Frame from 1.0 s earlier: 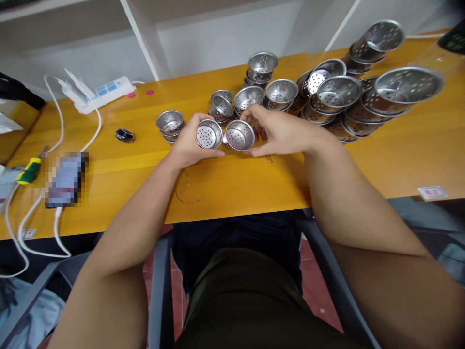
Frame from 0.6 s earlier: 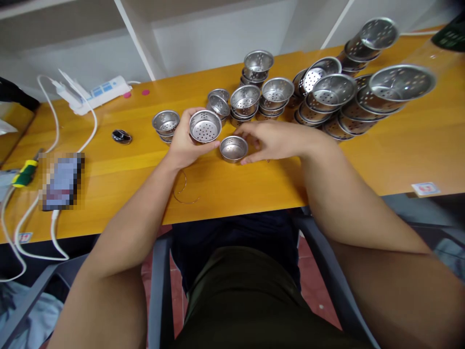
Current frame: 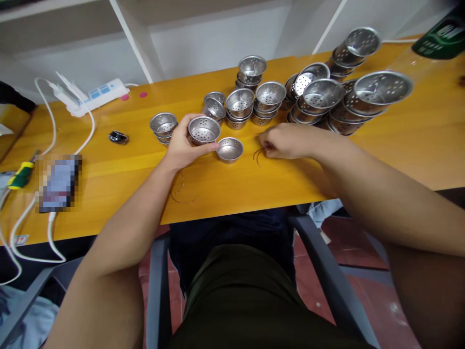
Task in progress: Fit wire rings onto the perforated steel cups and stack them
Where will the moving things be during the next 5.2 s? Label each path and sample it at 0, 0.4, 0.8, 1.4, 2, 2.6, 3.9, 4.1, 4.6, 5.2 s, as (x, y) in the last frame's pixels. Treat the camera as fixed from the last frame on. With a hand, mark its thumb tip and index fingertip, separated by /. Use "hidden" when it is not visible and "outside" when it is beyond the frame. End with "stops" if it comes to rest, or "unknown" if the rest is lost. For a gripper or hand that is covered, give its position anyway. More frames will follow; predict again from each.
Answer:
thin wire ring: (261, 151) (251, 131) (215, 105) (210, 122) (205, 131) (204, 131) hidden hidden hidden hidden
left hand: (217, 156)/(204, 119) (216, 155)/(202, 118) (215, 151)/(197, 119) (220, 159)/(204, 123) (217, 148)/(206, 125) (218, 158)/(204, 121) (215, 151)/(196, 114) stops
right hand: (267, 151)/(269, 151) (264, 140)/(257, 134) (208, 113)/(214, 110) (205, 123)/(209, 123) (205, 136)/(211, 134) (203, 144)/(212, 137) (213, 147)/(199, 139) (210, 149)/(197, 138) (209, 151)/(196, 135) (210, 148)/(201, 135)

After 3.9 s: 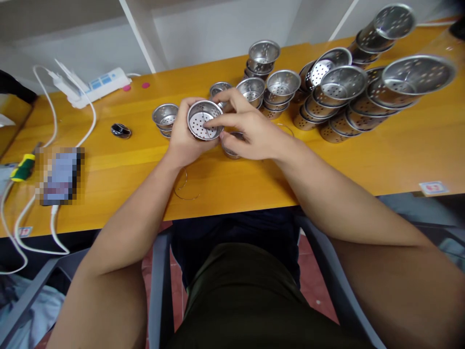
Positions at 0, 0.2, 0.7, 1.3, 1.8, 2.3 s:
perforated steel cup: (205, 121) (204, 119) (206, 118) (207, 118) (211, 113) (245, 84)
left hand: (220, 145)/(201, 105) (217, 150)/(201, 104) (221, 142)/(203, 100) (219, 146)/(203, 102) (223, 142)/(203, 91) (221, 138)/(207, 98)
right hand: (218, 140)/(204, 132) (215, 143)/(201, 130) (214, 145)/(201, 127) (216, 141)/(206, 128) (215, 134)/(217, 113) (236, 99)/(250, 90)

